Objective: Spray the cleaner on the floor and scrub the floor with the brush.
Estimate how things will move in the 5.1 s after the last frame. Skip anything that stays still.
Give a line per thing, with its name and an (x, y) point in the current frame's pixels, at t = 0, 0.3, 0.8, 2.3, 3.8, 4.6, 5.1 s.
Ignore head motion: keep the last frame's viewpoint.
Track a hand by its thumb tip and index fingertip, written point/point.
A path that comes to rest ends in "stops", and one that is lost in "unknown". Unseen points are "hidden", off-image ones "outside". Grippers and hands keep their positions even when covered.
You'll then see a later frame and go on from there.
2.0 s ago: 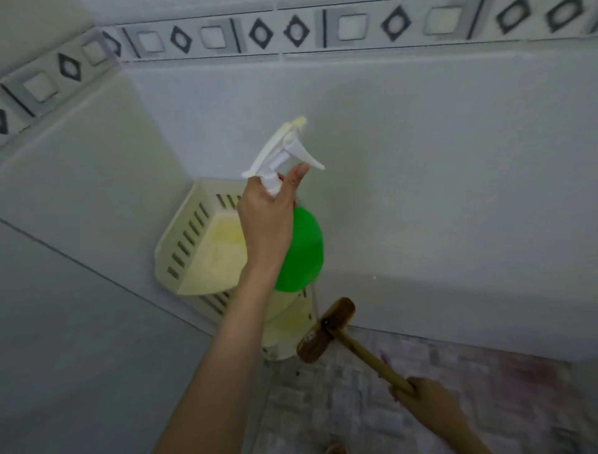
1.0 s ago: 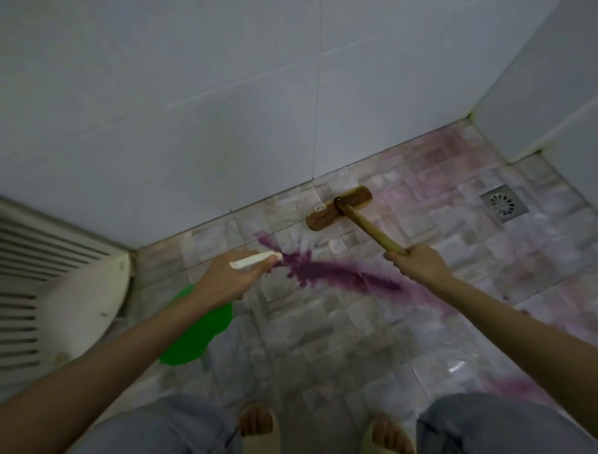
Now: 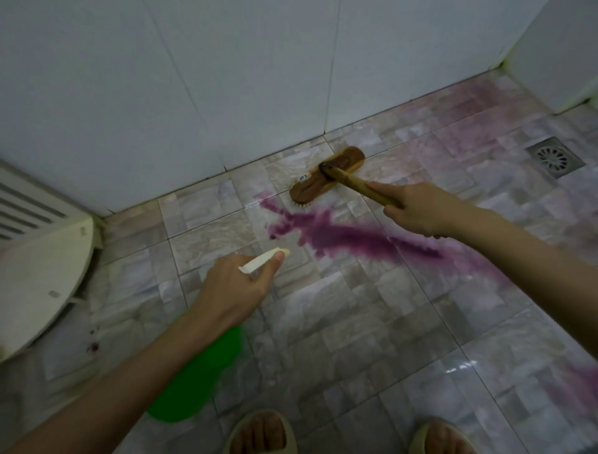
green spray bottle: (207, 356) (222, 355) (211, 344) (131, 374) outside outside (86, 389)
wooden scrub brush: (337, 174) (339, 175) (359, 210) (233, 192) (78, 333) (142, 243) (241, 175)
left hand: (282, 252)/(261, 287) (297, 256)/(277, 291) (265, 237)/(265, 270) (132, 254)/(165, 276) outside/(20, 440) (39, 318)/(91, 341) (72, 261)/(109, 274)
right hand: (384, 203)/(367, 177) (386, 204)/(367, 178) (398, 216)/(351, 195) (283, 211)/(233, 191) (147, 337)/(85, 316) (189, 240)/(136, 228) (279, 212)/(253, 180)

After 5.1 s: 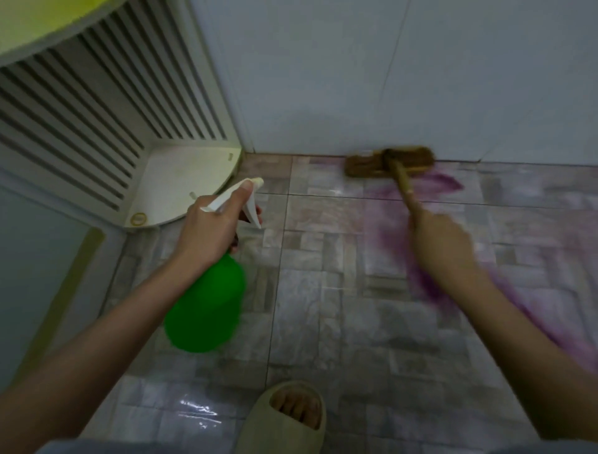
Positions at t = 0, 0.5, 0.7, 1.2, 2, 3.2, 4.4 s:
green spray bottle: (211, 284) (245, 269) (240, 270) (236, 284) (203, 368) (275, 305) (394, 327)
wooden scrub brush: (395, 168) (368, 171) (405, 169) (372, 188) (357, 255) (432, 242) (555, 301)
left hand: (244, 179)/(260, 203) (290, 168)/(301, 194) (289, 168)/(291, 192) (291, 189)/(301, 205) (272, 271)/(263, 305) (334, 215)/(340, 243) (479, 264)/(482, 285)
right hand: (412, 219)/(404, 178) (399, 221)/(392, 189) (418, 214)/(417, 174) (405, 223)/(382, 184) (401, 267)/(356, 241) (485, 274)/(460, 233) (586, 395)/(594, 342)

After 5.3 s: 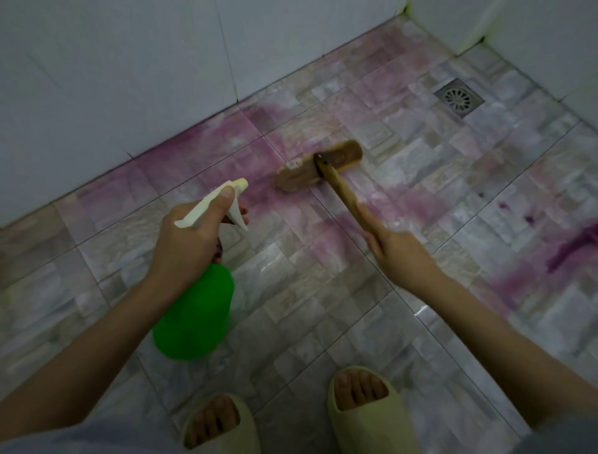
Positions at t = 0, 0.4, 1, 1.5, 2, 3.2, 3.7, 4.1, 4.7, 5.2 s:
green spray bottle: (200, 294) (182, 291) (210, 292) (234, 291) (170, 290) (82, 278) (83, 275) (108, 253) (182, 138) (255, 101)
wooden scrub brush: (326, 170) (312, 156) (347, 166) (391, 206) (312, 193) (203, 126) (245, 105) (271, 93) (318, 54) (363, 31)
left hand: (229, 181)/(249, 194) (200, 180)/(225, 185) (239, 183)/(251, 177) (259, 189)/(279, 185) (165, 180)/(198, 195) (42, 158)/(70, 149) (53, 154)/(83, 155) (96, 134)/(130, 149) (215, 19)/(219, 74) outside/(296, 45)
right hand: (364, 234)/(363, 196) (343, 208)/(338, 179) (377, 219)/(372, 192) (424, 251)/(413, 221) (344, 243)/(332, 213) (242, 165)/(239, 155) (266, 141)/(258, 116) (303, 129)/(290, 109) (345, 89)/(340, 73) (391, 66)/(383, 49)

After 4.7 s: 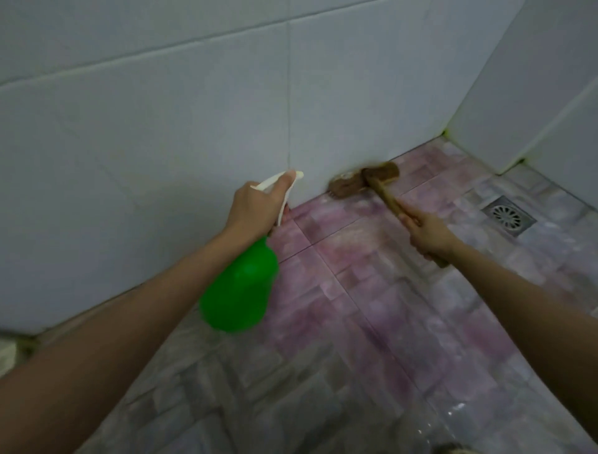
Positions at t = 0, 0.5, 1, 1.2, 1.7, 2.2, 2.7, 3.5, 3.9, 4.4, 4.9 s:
green spray bottle: (247, 268) (317, 230) (364, 217) (373, 209) (373, 206) (365, 216) (279, 256) (94, 421) outside outside outside
wooden scrub brush: (373, 182) (413, 160) (409, 165) (449, 143) (435, 147) (422, 159) (385, 178) (283, 235) (219, 267) (167, 315) (263, 298)
left hand: (293, 169)/(289, 211) (365, 144)/(357, 180) (402, 137)/(391, 173) (409, 121)/(399, 151) (399, 128)/(403, 144) (387, 133)/(399, 150) (306, 155)/(321, 173) (85, 293)/(127, 295) (14, 360)/(56, 338) (35, 385)/(80, 369) (143, 319)/(172, 326)
right hand: (399, 214)/(393, 197) (442, 192)/(433, 176) (456, 189)/(443, 176) (475, 173)/(469, 157) (475, 169)/(465, 156) (449, 192)/(441, 175) (406, 215)/(402, 196) (299, 282)/(296, 260) (242, 316)/(238, 287) (221, 345)/(200, 320) (316, 318)/(291, 298)

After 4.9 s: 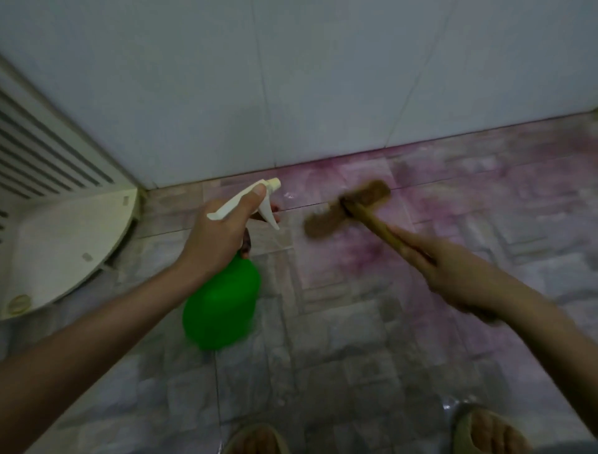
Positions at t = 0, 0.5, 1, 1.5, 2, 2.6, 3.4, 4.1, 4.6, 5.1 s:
green spray bottle: (227, 283) (303, 244) (374, 212) (469, 203) (547, 182) (583, 159) (547, 130) (524, 98) (534, 118) (564, 153)
wooden scrub brush: (355, 210) (447, 214) (489, 176) (551, 135) outside outside outside outside outside outside
left hand: (262, 181)/(282, 197) (343, 158)/(362, 162) (472, 115)/(444, 150) (566, 105)/(531, 142) outside outside outside outside outside outside
right hand: (402, 243)/(382, 218) (489, 258)/(470, 233) (516, 211)/(500, 190) (584, 161)/(565, 148) outside outside outside (592, 152)/outside outside outside

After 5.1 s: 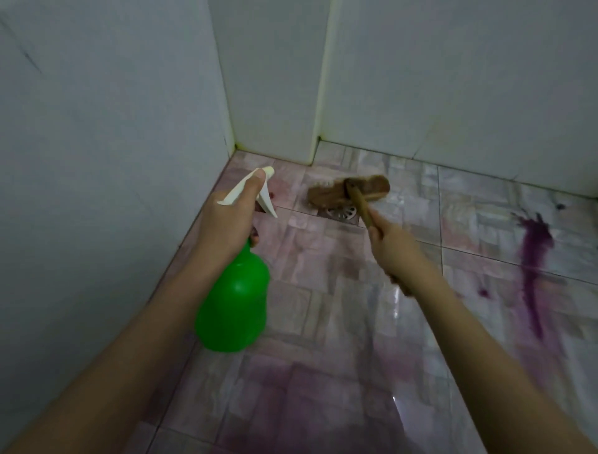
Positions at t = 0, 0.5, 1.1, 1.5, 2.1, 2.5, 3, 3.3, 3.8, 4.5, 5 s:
green spray bottle: (237, 278) (263, 247) (299, 205) (274, 209) (273, 216) (274, 217) (277, 225) (279, 230) (338, 246) (402, 218) (434, 208)
wooden scrub brush: (354, 194) (364, 167) (371, 156) (358, 148) (404, 166) (357, 149) (367, 177) (393, 187) (451, 228) (483, 175) (563, 189)
left hand: (262, 168)/(271, 178) (294, 142)/(304, 159) (334, 112)/(327, 149) (303, 114)/(310, 140) (299, 126)/(302, 145) (299, 127)/(314, 148) (301, 135)/(311, 150) (306, 132)/(314, 150) (416, 126)/(392, 165) (458, 123)/(434, 158) (501, 129)/(486, 164)
right hand: (373, 223)/(368, 205) (377, 190)/(368, 170) (375, 191)/(384, 173) (359, 183)/(366, 166) (371, 189)/(388, 179) (356, 176)/(363, 162) (376, 199)/(374, 183) (411, 205)/(400, 189) (489, 235)/(476, 233) (500, 213)/(497, 191) (559, 222)/(563, 206)

